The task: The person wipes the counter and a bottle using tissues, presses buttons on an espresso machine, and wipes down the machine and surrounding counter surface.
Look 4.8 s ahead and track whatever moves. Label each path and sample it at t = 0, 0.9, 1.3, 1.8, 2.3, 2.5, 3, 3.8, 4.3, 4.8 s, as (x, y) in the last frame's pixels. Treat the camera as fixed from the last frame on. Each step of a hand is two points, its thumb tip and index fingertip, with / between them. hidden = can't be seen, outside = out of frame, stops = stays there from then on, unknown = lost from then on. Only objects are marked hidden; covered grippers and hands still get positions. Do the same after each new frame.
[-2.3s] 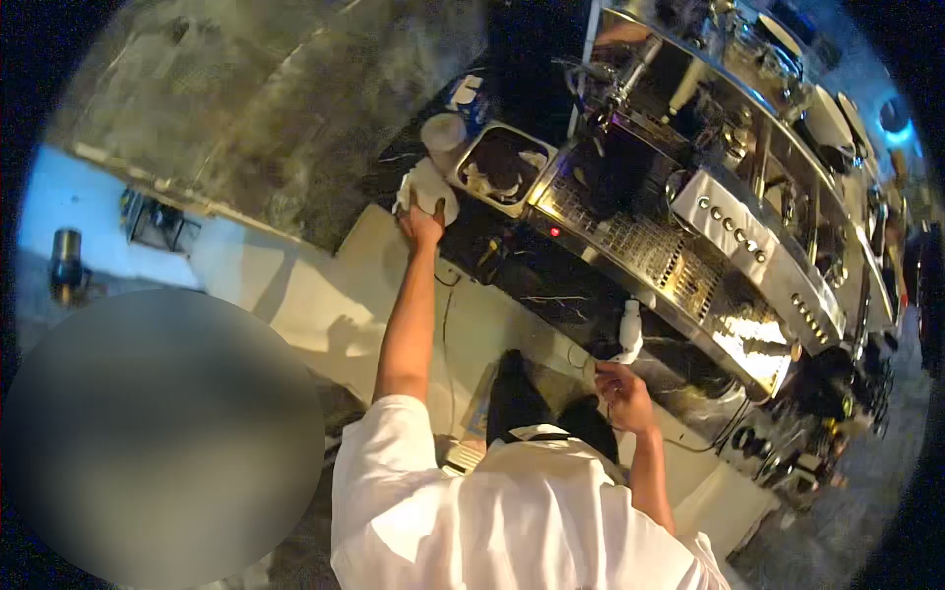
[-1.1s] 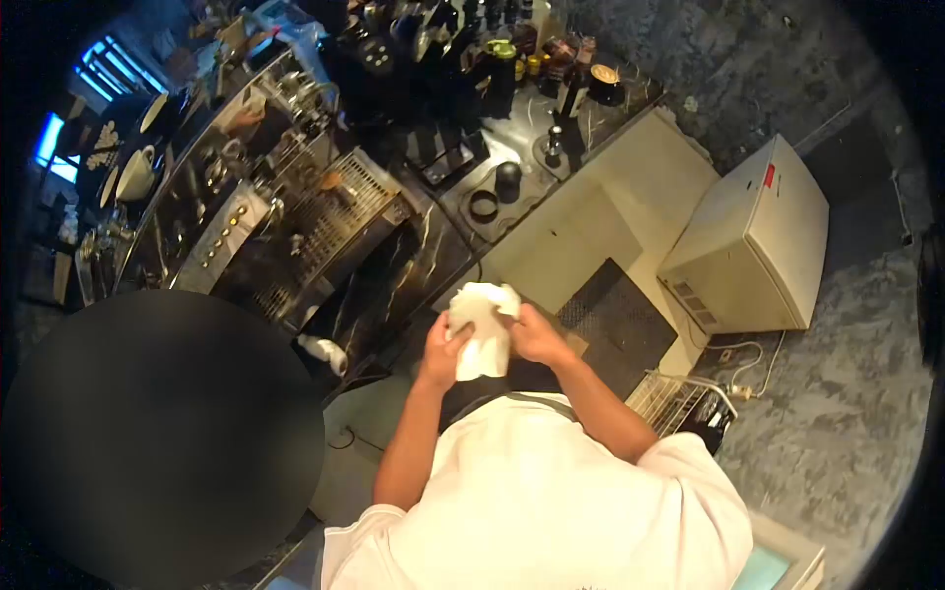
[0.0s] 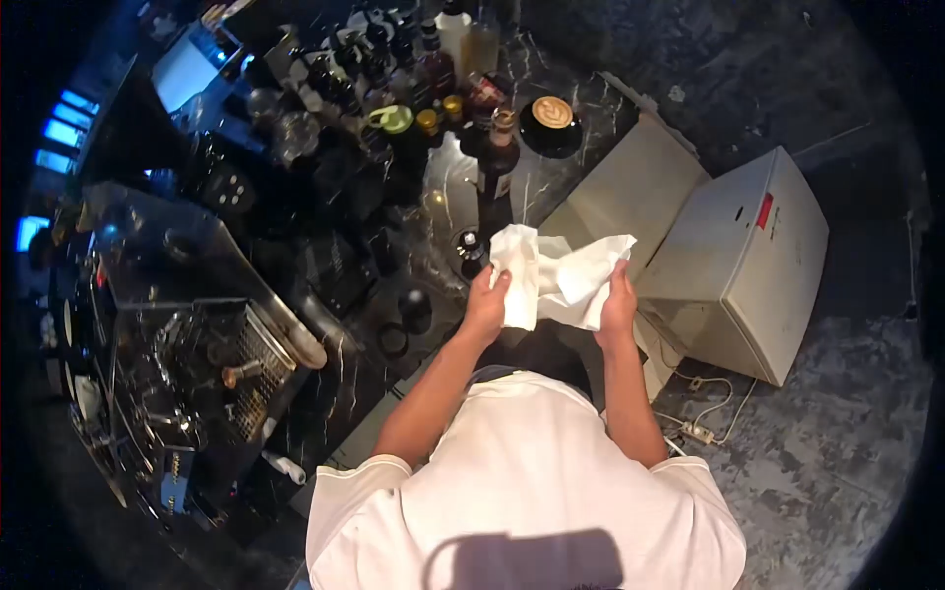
stack of white tissues: (518, 274) (631, 147) (624, 50) (630, 161) (618, 181) (621, 198) (613, 184) (626, 122) (626, 109) (543, 41)
crumpled white tissue: (594, 274) (670, 140) (681, 134) (592, 77) (606, 112) (607, 104) (554, 62) (582, 72) (579, 85) (629, 103)
left hand: (508, 275)/(509, 264) (623, 150)/(623, 146) (620, 55)/(611, 56) (633, 164)/(622, 163) (625, 189)/(610, 184) (626, 205)/(611, 199) (622, 185)/(607, 185) (633, 125)/(620, 124) (628, 110)/(616, 105) (553, 47)/(537, 44)
right hand: (620, 264)/(601, 262) (686, 135)/(675, 133) (688, 129)/(681, 119) (565, 82)/(557, 64) (602, 128)/(588, 114) (612, 113)/(605, 107) (553, 58)/(555, 64) (601, 74)/(596, 74) (591, 89)/(585, 90) (646, 105)/(640, 105)

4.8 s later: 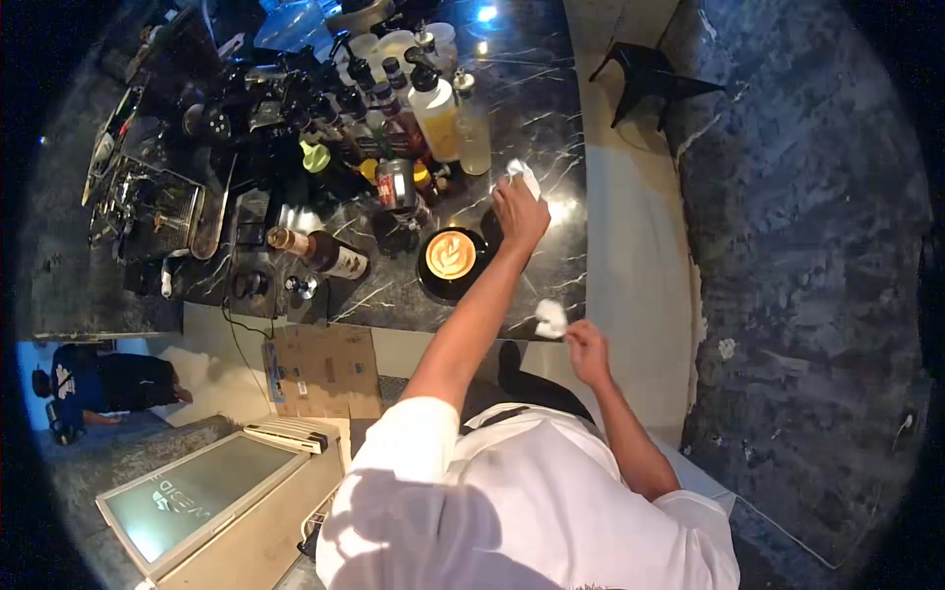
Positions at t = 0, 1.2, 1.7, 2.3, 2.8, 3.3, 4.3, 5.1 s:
stack of white tissues: (521, 178) (503, 193) stops
crumpled white tissue: (552, 319) (316, 250) (374, 264) (357, 278) (383, 304) (337, 281) (299, 304) (322, 304)
brown glass syrup bottle with white label: (323, 252) (313, 243) (320, 246) (316, 248) (315, 252) (283, 260) (251, 261) (258, 261)
left hand: (536, 193)/(520, 177) (290, 253)/(293, 235) (294, 255)/(295, 231) (299, 257)/(299, 241) (297, 225)/(302, 227) (252, 236)/(257, 246) (213, 244)/(207, 256) (222, 242)/(220, 255)
right hand: (568, 339)/(562, 332) (314, 264)/(320, 253) (372, 273)/(376, 268) (358, 279)/(361, 281) (391, 308)/(395, 302) (343, 284)/(339, 277) (326, 256)/(307, 255) (323, 257)/(333, 274)

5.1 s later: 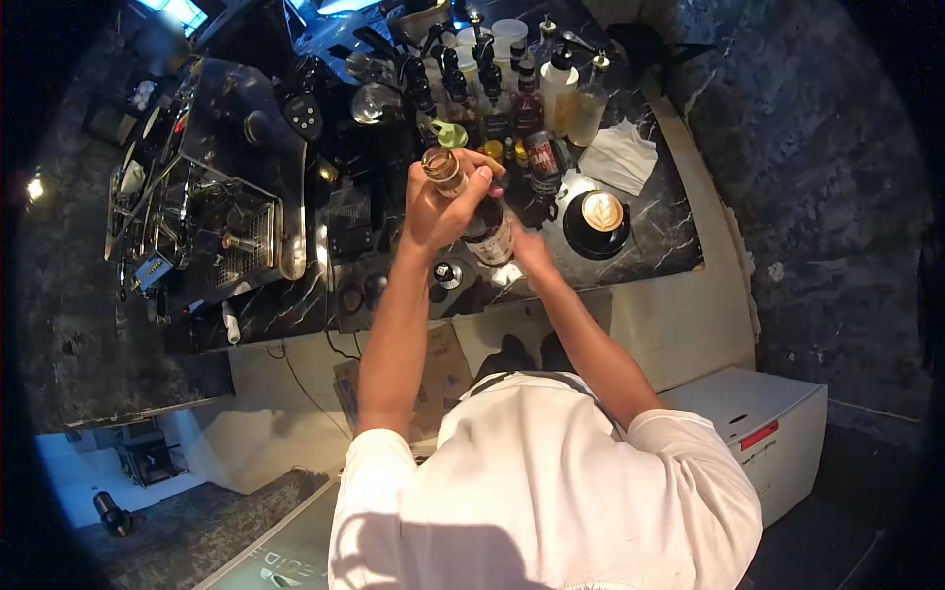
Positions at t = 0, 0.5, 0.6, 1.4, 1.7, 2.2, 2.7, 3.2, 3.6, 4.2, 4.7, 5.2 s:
crumpled white tissue: (506, 273) (519, 223) (506, 215) (486, 248) (501, 210) (496, 258) (486, 252) (483, 249) (511, 206) (499, 197) (504, 292) (530, 214)
brown glass syrup bottle with white label: (478, 215) (453, 211) (457, 209) (444, 181) (430, 181) (420, 190) (400, 195) (405, 193) (396, 197) (379, 209) (395, 212) (411, 211)
left hand: (488, 173)/(482, 190) (456, 166)/(451, 183) (458, 162)/(459, 172) (449, 131)/(441, 156) (433, 135)/(426, 154) (417, 152)/(413, 174) (398, 162)/(393, 184) (398, 162)/(394, 182) (389, 169)/(384, 186) (365, 182)/(364, 201) (387, 183)/(385, 200) (402, 178)/(400, 197)
right hand: (509, 220)/(508, 243) (532, 228)/(521, 233) (517, 229)/(503, 225) (509, 254)/(499, 249) (520, 229)/(518, 217) (510, 274)/(502, 255) (498, 261)/(496, 258) (494, 265)/(487, 256) (516, 222)/(518, 216) (506, 212)/(504, 209) (517, 306)/(510, 298) (535, 235)/(531, 227)

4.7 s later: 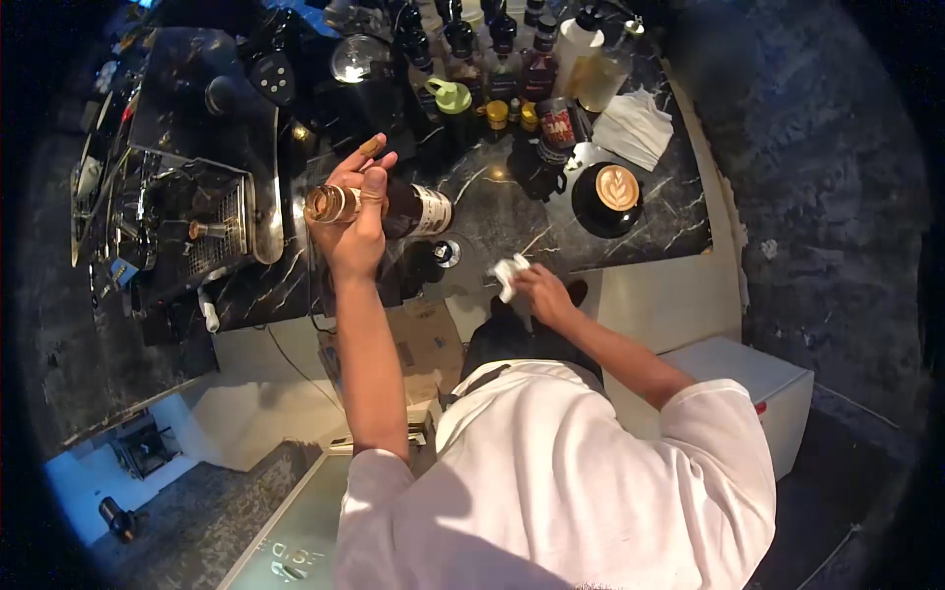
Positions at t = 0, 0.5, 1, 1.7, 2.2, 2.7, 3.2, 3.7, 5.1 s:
crumpled white tissue: (509, 274) (538, 186) (565, 266) (628, 249) (653, 193) (641, 165) (652, 222) (654, 201) (376, 400)
brown glass syrup bottle with white label: (397, 208) (412, 207) (438, 200) (517, 185) (570, 187) (580, 204) (579, 190) (566, 201) (544, 187)
left hand: (385, 169)/(383, 192) (406, 165)/(403, 188) (433, 156)/(427, 183) (541, 131)/(542, 156) (609, 138)/(602, 136) (626, 155)/(622, 169) (620, 144)/(620, 163) (593, 162)/(592, 181) (389, 411)/(369, 399)
right hand: (524, 290)/(515, 281) (543, 210)/(538, 201) (572, 283)/(565, 271) (635, 272)/(632, 257) (657, 210)/(652, 202) (649, 180)/(644, 179) (661, 229)/(656, 227) (659, 219)/(655, 213) (390, 391)/(383, 391)

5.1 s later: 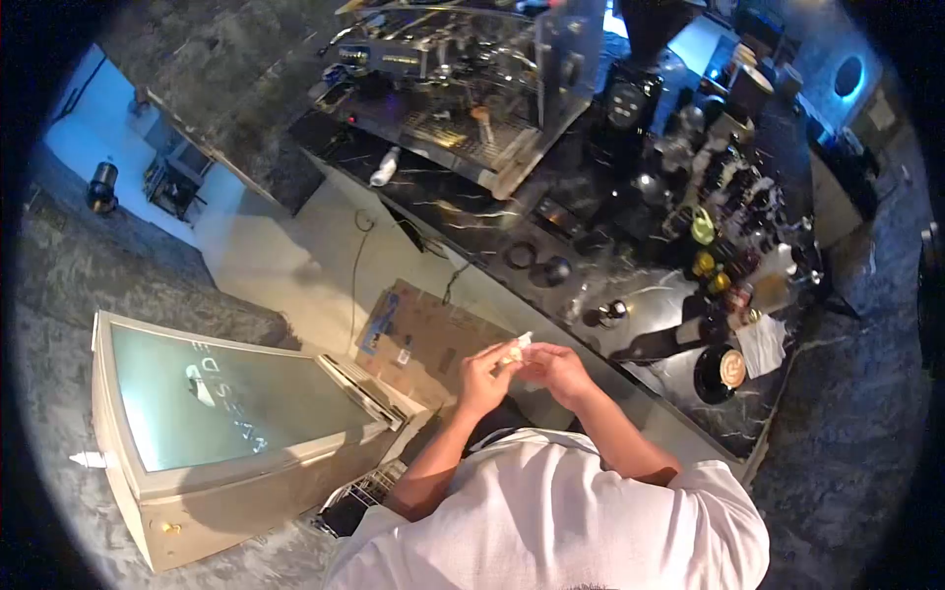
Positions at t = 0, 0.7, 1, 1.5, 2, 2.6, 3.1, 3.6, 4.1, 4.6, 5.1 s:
crumpled white tissue: (515, 350) (417, 295) (444, 243) (426, 231) (372, 222) (380, 209) (414, 208) (521, 234) (669, 322) (715, 288) (732, 282)
metal jigger: (483, 124) (483, 124) (483, 124) (483, 124) (486, 123) (482, 129) (513, 161) (641, 259) (758, 355) (777, 360) (771, 340)
left hand: (516, 366)/(514, 344) (408, 275)/(417, 289) (443, 218)/(447, 236) (435, 218)/(426, 230) (379, 208)/(373, 221) (385, 195)/(382, 209) (424, 189)/(419, 204) (548, 207)/(545, 222) (698, 296)/(700, 305) (731, 284)/(745, 279) (737, 294)/(760, 287)
right hand: (534, 354)/(525, 349) (514, 254)/(509, 244) (579, 253)/(577, 250) (501, 171)/(510, 169) (475, 131)/(491, 124) (474, 139)/(487, 132) (501, 170)/(512, 169) (625, 268)/(640, 266) (745, 364)/(756, 359) (766, 365)/(774, 363) (761, 349)/(769, 343)

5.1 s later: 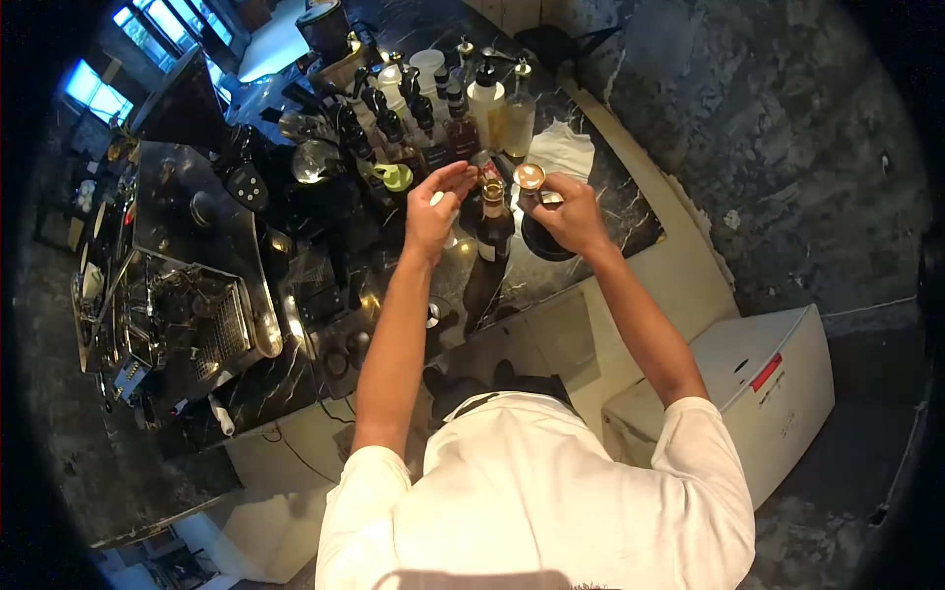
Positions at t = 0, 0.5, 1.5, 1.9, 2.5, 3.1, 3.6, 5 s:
crumpled white tissue: (439, 201) (454, 195) (456, 190) (454, 191) (454, 189) (448, 192) (429, 248) (268, 410)
metal jigger: (530, 184) (514, 181) (507, 177) (504, 176) (496, 177) (486, 177) (503, 177) (183, 352)
left hand: (454, 202)/(465, 166) (472, 197)/(485, 163) (473, 193)/(486, 161) (470, 193)/(485, 156) (471, 189)/(483, 156) (465, 186)/(469, 159) (421, 214)/(427, 184) (267, 401)/(260, 381)
right hand: (532, 203)/(534, 187) (525, 200)/(524, 182) (533, 198)/(519, 172) (535, 191)/(518, 164) (533, 181)/(511, 159) (520, 168)/(493, 159) (528, 184)/(518, 157) (260, 407)/(263, 399)

